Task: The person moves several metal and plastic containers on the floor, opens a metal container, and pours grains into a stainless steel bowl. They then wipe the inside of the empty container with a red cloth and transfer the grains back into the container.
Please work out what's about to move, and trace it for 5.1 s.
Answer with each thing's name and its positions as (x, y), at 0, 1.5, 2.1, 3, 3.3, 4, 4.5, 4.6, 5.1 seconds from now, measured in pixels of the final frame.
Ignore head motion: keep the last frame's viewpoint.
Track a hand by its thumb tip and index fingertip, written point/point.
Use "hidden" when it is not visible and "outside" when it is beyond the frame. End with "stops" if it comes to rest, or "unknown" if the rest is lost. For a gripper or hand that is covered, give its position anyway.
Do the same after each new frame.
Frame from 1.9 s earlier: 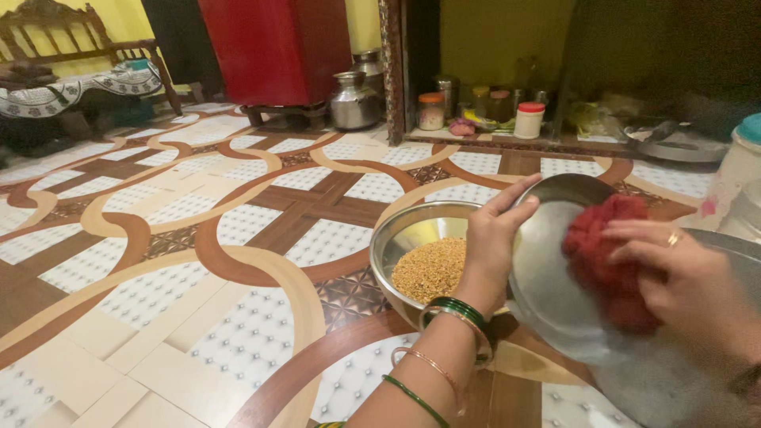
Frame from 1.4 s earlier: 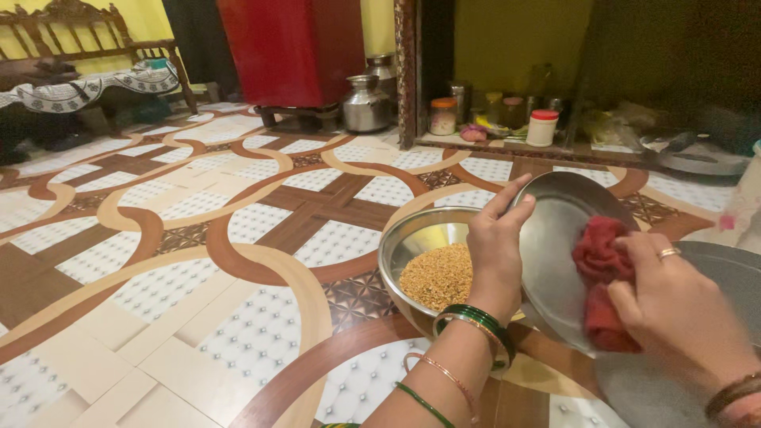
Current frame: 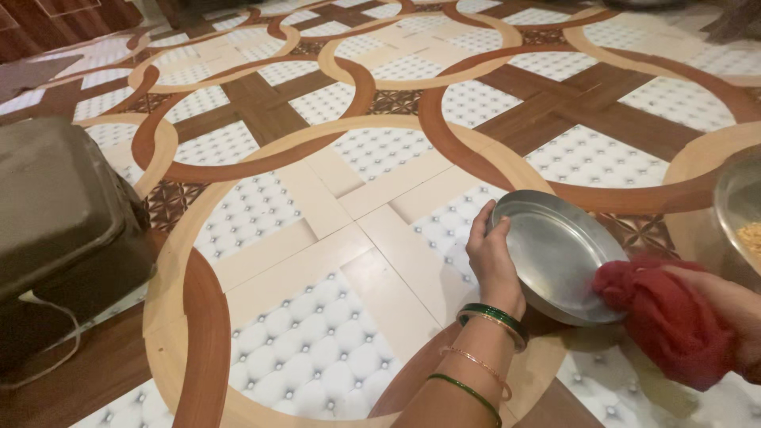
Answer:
round metal lid: (559, 257) (512, 264) stops
red cloth: (666, 319) outside hidden hidden hidden hidden hidden hidden hidden
left hand: (504, 218)/(496, 201) (703, 225)/(672, 215) unknown
right hand: (649, 271)/(614, 285) outside/(735, 290) outside unknown

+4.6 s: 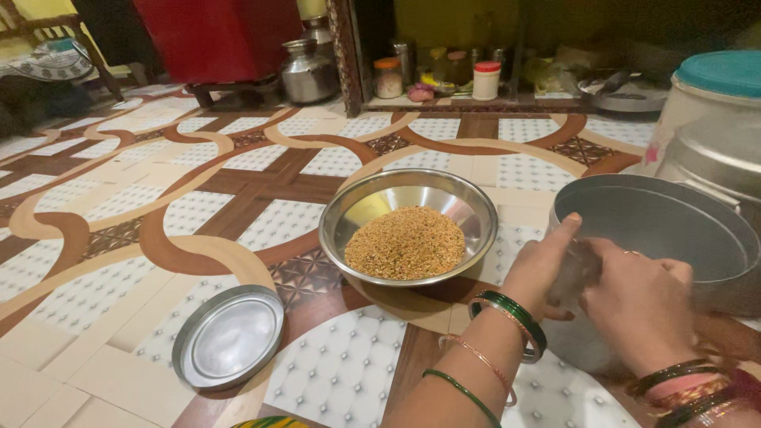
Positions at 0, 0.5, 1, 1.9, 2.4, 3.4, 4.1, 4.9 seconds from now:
open metal canister: (648, 264) (611, 266) (522, 286) (298, 247) (326, 217) (413, 228) (447, 255) (400, 251)
steel bowl of grains: (408, 227) (408, 227) (408, 227) (408, 227) (449, 221) (527, 254) (593, 288) (565, 293)
left hand: (572, 217)/(559, 245) (552, 251)/(512, 256) (453, 253)/(413, 253) (213, 221)/(230, 230) (259, 202)/(248, 216) (344, 202)/(316, 210) (376, 210)/(338, 208) (299, 210)/(276, 210)
right hand: (595, 285)/(588, 246) (588, 273)/(582, 255) (539, 229)/(546, 211) (428, 228)/(425, 210) (427, 261)/(430, 258) (533, 325)/(535, 317) (607, 376)/(613, 369) (477, 210)/(481, 206)

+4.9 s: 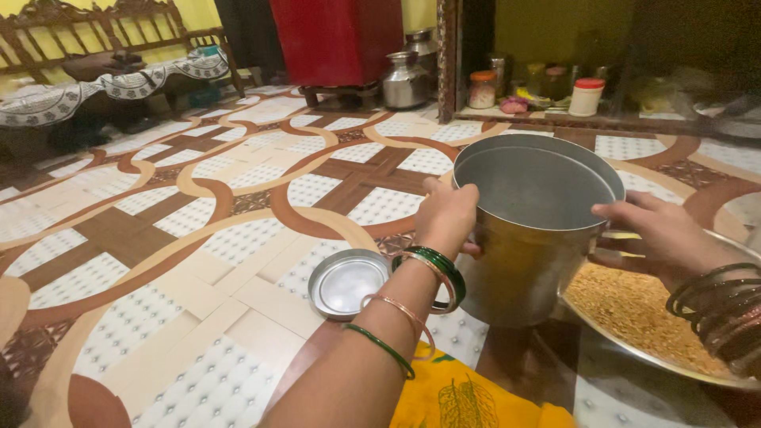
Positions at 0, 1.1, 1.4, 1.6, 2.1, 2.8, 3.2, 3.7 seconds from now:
open metal canister: (531, 229) (528, 244) (527, 241) (525, 242) (529, 241) (528, 243) (517, 239) (521, 238)
handful of yellow grains: hidden hidden hidden hidden hidden (692, 267) (593, 235) hidden
left hand: (471, 189)/(442, 191) (517, 207)/(490, 188) (517, 211)/(490, 192) (515, 214)/(491, 195) stops
right hand: (595, 210)/(595, 211) (604, 274)/(599, 256) (671, 272)/(673, 271) (653, 316)/(686, 305) (648, 305)/(678, 306) (708, 210)/(688, 213) (611, 208)/(598, 204) (589, 200)/(572, 203)

